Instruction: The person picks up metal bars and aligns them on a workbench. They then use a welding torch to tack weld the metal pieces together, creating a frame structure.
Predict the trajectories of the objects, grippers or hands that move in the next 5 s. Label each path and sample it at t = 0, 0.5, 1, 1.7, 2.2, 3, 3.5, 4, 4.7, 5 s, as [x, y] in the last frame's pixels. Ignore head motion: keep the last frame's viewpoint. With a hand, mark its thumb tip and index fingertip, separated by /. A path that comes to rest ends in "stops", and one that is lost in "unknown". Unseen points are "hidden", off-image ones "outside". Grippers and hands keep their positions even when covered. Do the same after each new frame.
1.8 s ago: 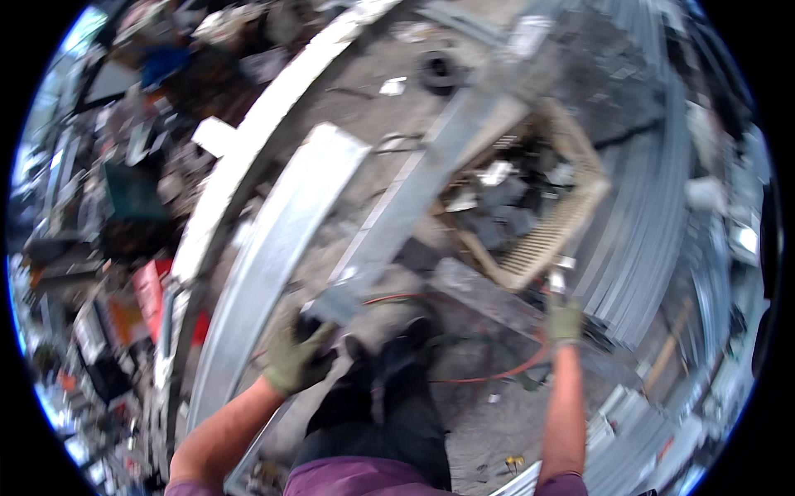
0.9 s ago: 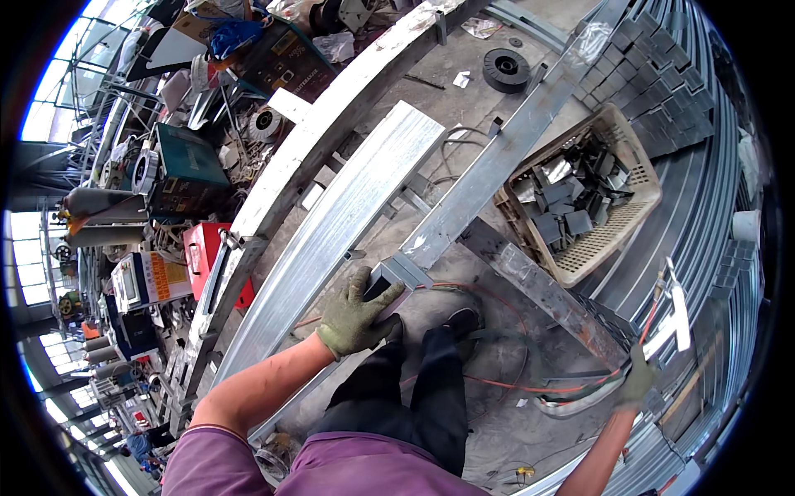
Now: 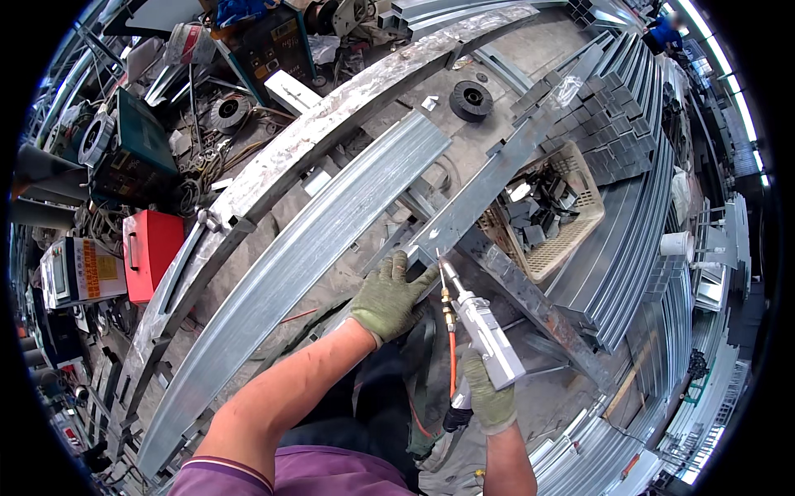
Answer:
silver handheld welding torch: [486, 335] [472, 326] [473, 325] [478, 325] [501, 290] [495, 299] [490, 324] [483, 317] stops
left hand: [422, 305]/[434, 267] [423, 307]/[425, 281] [423, 307]/[423, 281] [422, 307]/[429, 273] [419, 306]/[433, 267] [421, 305]/[434, 269] [421, 307]/[431, 270] [423, 308]/[425, 279] stops
right hand: [464, 360]/[465, 347] [450, 349]/[454, 343] [451, 345]/[456, 338] [457, 343]/[463, 326] [484, 296]/[491, 288] [481, 306]/[485, 299] [470, 351]/[472, 334] [462, 344]/[463, 334] [458, 342]/[461, 324] [457, 344]/[460, 322]

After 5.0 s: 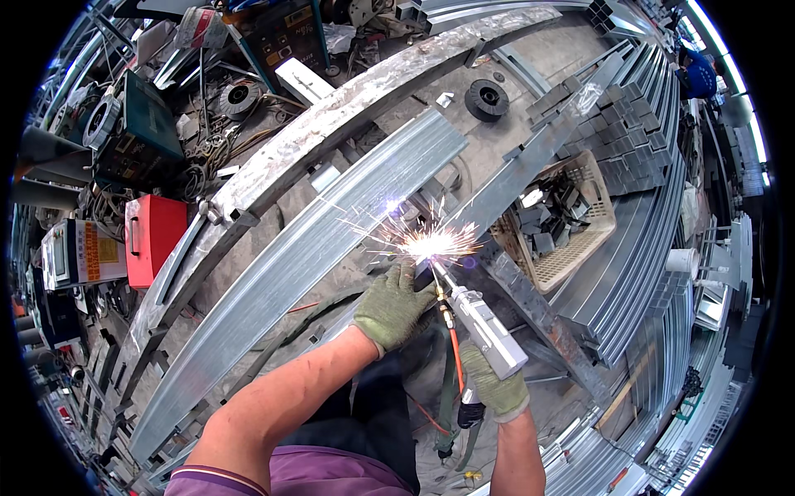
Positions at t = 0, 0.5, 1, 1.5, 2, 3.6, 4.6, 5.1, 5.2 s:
silver handheld welding torch: [486, 330] [485, 331] [485, 333] [487, 335] [491, 337] [580, 274] [547, 275] [538, 270] [536, 270]
left hand: [428, 316]/[433, 286] [429, 316]/[432, 287] [428, 316]/[431, 288] [427, 316]/[430, 290] [426, 316]/[431, 290] [412, 324]/[387, 275] [408, 330]/[364, 291] stops
right hand: [461, 357]/[466, 334] [461, 358]/[466, 333] [461, 361]/[467, 340] [464, 361]/[468, 340] [466, 362]/[471, 338] [574, 308]/[569, 292] [555, 304]/[546, 287] [550, 303]/[533, 279] [549, 302]/[533, 279]

